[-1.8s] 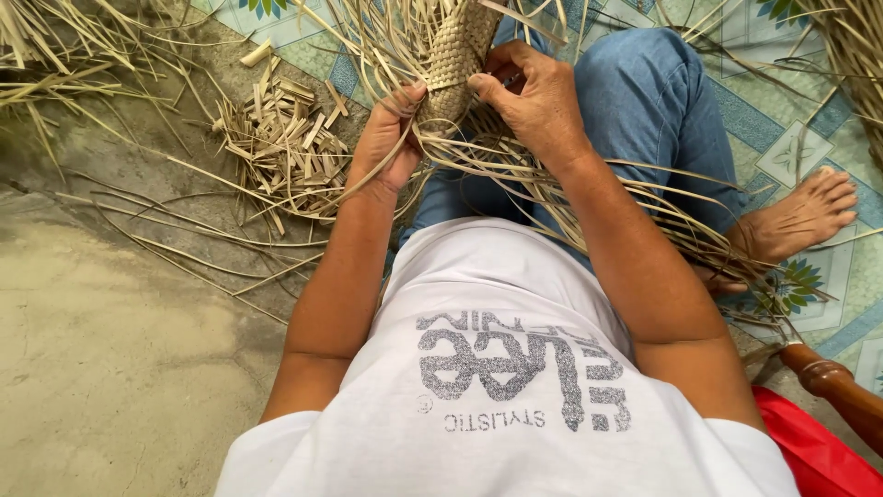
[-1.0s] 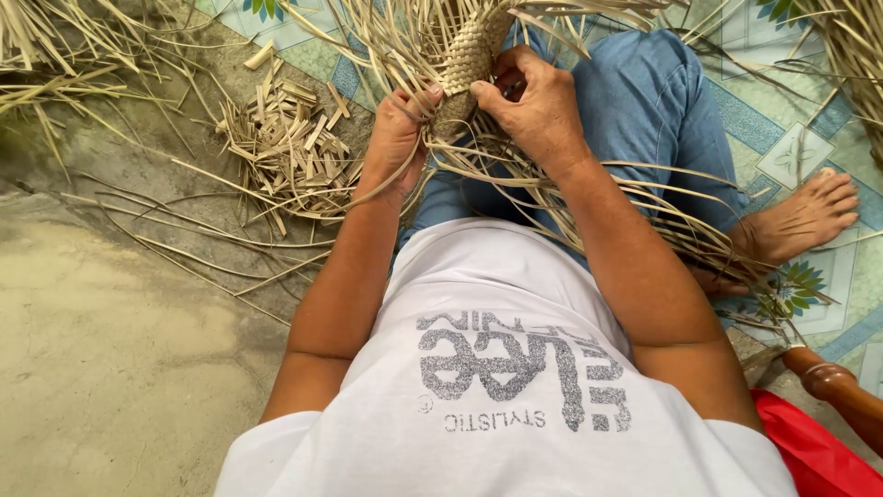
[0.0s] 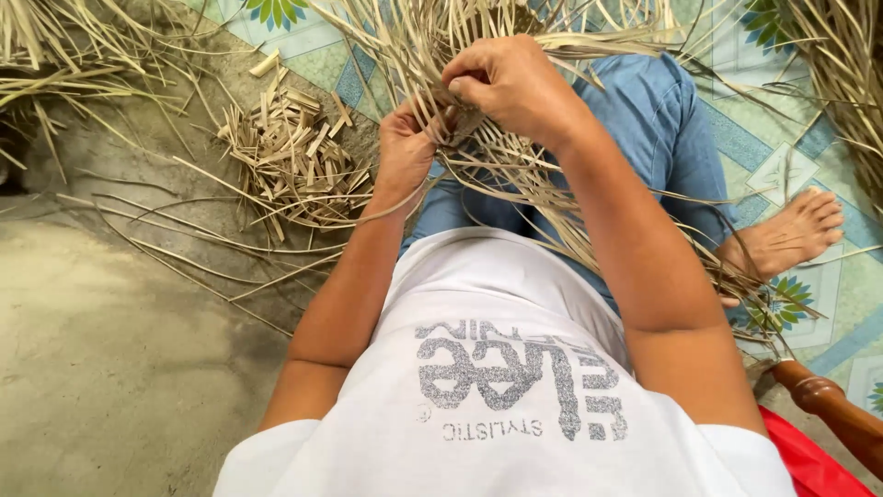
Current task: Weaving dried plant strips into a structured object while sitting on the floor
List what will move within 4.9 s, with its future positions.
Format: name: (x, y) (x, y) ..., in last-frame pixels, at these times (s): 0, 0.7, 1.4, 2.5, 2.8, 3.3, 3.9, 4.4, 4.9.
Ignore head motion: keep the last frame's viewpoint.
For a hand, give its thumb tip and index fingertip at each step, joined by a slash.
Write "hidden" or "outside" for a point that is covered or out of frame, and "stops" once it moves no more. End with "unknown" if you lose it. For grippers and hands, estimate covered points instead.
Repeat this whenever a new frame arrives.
partly woven straw basket with loose strips: (462, 86) (463, 83) (462, 81) (509, 105) (505, 94) (491, 89) (486, 93) (483, 94) (500, 91)
left hand: (451, 115)/(451, 95) (453, 117)/(454, 104) (451, 109)/(454, 94) (494, 141)/(489, 138) (492, 133)/(490, 135) (475, 127)/(475, 123) (489, 127)/(476, 130) (494, 139)/(482, 134) (484, 139)/(486, 147)
right hand: (464, 86)/(449, 78) (448, 75)/(440, 64) (452, 71)/(448, 68) (792, 290)/(813, 227) (868, 303)/outside (510, 235)/(510, 222) (479, 131)/(503, 88) (440, 29)/(456, 14) outside

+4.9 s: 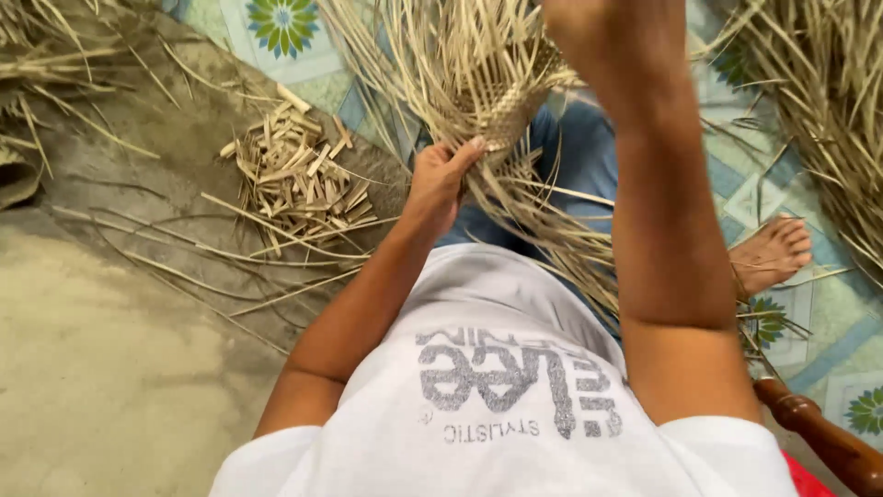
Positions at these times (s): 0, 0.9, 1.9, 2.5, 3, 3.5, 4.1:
left hand: (479, 152)/(481, 161) (474, 143)/(470, 139) (464, 155)/(460, 152) (454, 158)/(454, 164) (454, 164)/(455, 165) (449, 165)/(454, 162) (463, 169)/(471, 158)
right hand: (511, 27)/(506, 26) (487, 129)/(485, 119) (390, 178)/(372, 176) (477, 165)/(494, 124) (472, 170)/(455, 162) (452, 150)/(457, 143) (458, 146)/(462, 134)

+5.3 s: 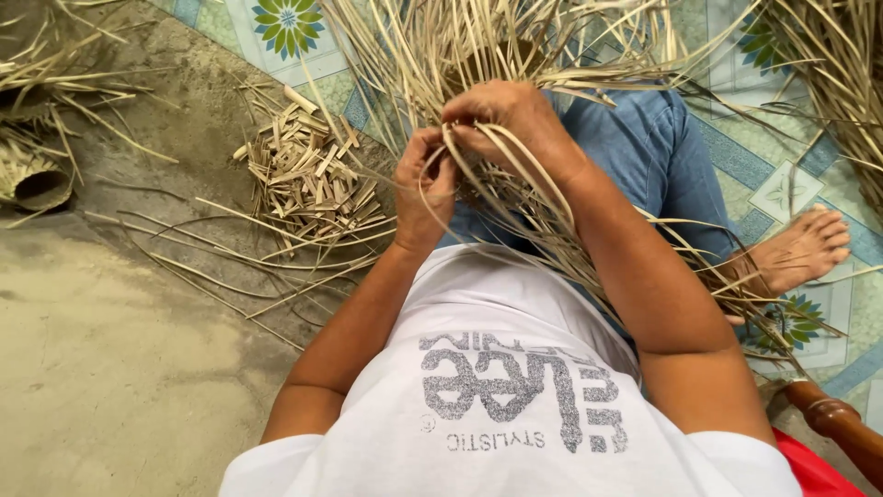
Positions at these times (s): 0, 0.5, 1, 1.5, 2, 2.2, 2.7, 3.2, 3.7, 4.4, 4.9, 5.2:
partly woven straw basket with loose strips: (483, 105) (492, 108) (489, 110) (491, 112) (489, 115) (488, 114) (479, 103) (492, 94) (482, 94) (487, 98) (497, 117) (489, 134)
left hand: (455, 152)/(453, 134) (468, 152)/(474, 157) (465, 151)/(468, 149) (479, 165)/(480, 156) (470, 148)/(467, 160) (466, 150)/(475, 167) (461, 148)/(463, 140) (472, 143)/(471, 128) (470, 143)/(470, 135) (478, 117)/(466, 122) (482, 135)/(472, 136) (329, 30)/(332, 35)
right hand: (453, 128)/(447, 121) (459, 131)/(445, 121) (477, 170)/(464, 170) (462, 140)/(459, 125) (481, 178)/(474, 178) (469, 155)/(463, 151) (472, 142)/(472, 139) (479, 126)/(472, 120) (479, 109)/(476, 104) (483, 238)/(496, 207) (470, 237)/(483, 234) (582, 311)/(573, 302)

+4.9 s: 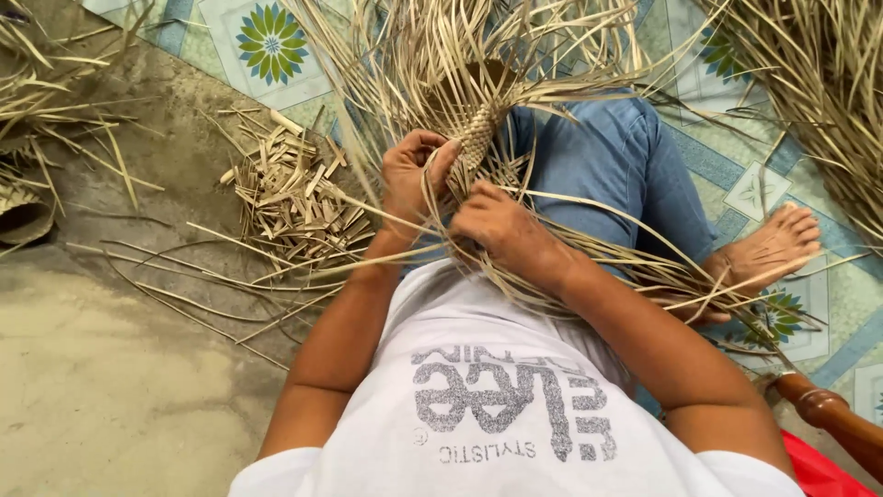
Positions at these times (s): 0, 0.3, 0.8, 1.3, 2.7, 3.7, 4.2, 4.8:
partly woven straw basket with loose strips: (466, 124) (460, 142) (447, 130) (430, 115) (441, 110) (446, 108) (449, 108) (432, 115)
left hand: (454, 142)/(444, 144) (302, 49)/(305, 54) (260, 89)/(287, 104) (437, 149)/(432, 155) (442, 150)/(437, 144) (443, 155)/(447, 138) (433, 149)/(431, 131) (437, 221)/(421, 180)
right hand: (446, 242)/(460, 238) (559, 309)/(551, 300) (814, 318)/(875, 333) (458, 147)/(441, 149) (442, 145)/(428, 141) (443, 123)/(439, 110) (551, 134)/(552, 127) (558, 129)/(553, 114)

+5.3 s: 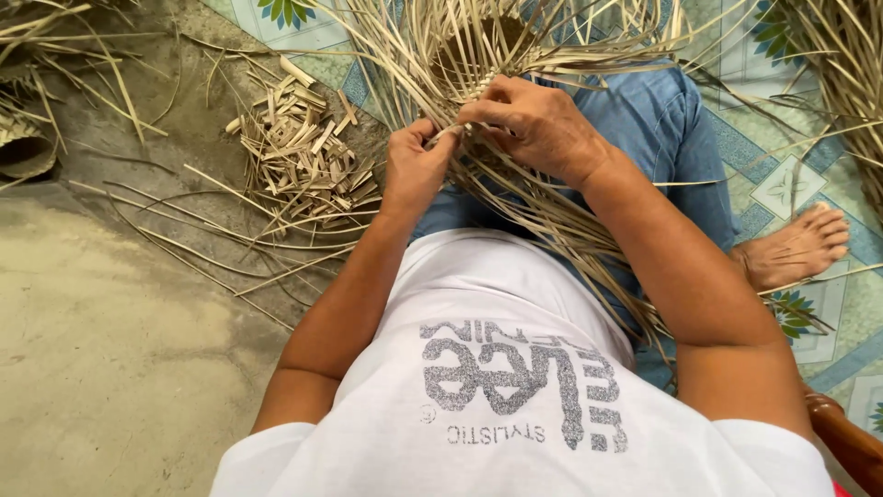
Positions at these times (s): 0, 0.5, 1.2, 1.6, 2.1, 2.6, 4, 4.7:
left hand: (455, 134)/(459, 137) (469, 138)/(463, 128) (446, 119)/(437, 135) (425, 127)/(424, 128) (438, 145)/(444, 143) (445, 149)/(446, 151) (440, 136)/(446, 130) (438, 129)/(443, 123)
right hand: (486, 130)/(465, 115) (467, 107)/(461, 94) (457, 65)/(455, 63) (483, 111)/(474, 95) (460, 146)/(435, 131) (563, 84)/(552, 4) (462, 147)/(449, 151) (454, 140)/(450, 138)

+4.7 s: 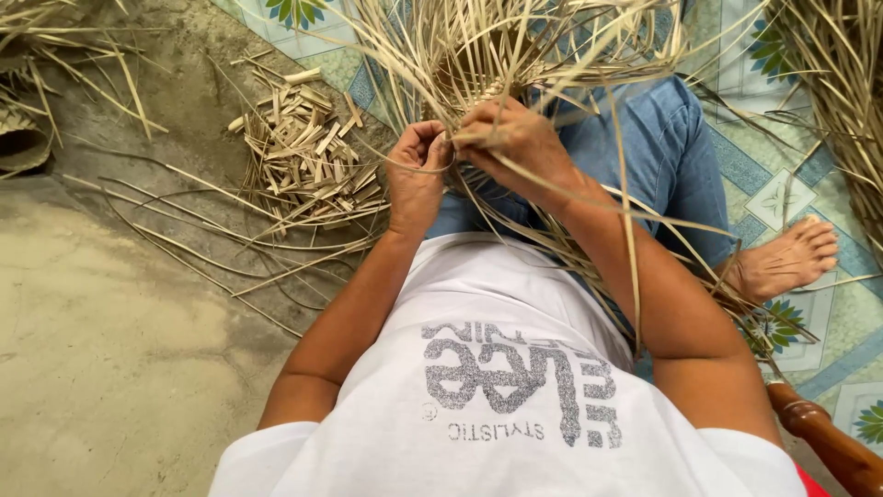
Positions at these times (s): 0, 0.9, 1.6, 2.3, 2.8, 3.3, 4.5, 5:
left hand: (445, 135)/(450, 129) (451, 141)/(454, 131) (453, 141)/(455, 120) (457, 149)/(455, 147) (444, 140)/(442, 130) (453, 123)/(446, 126) (465, 141)/(463, 140) (457, 132)/(463, 133)
right hand: (461, 146)/(457, 145) (470, 140)/(462, 137) (456, 126)/(449, 118) (433, 102)/(429, 106) (459, 140)/(460, 136) (444, 221)/(451, 215) (554, 143)/(544, 141) (446, 114)/(462, 105)

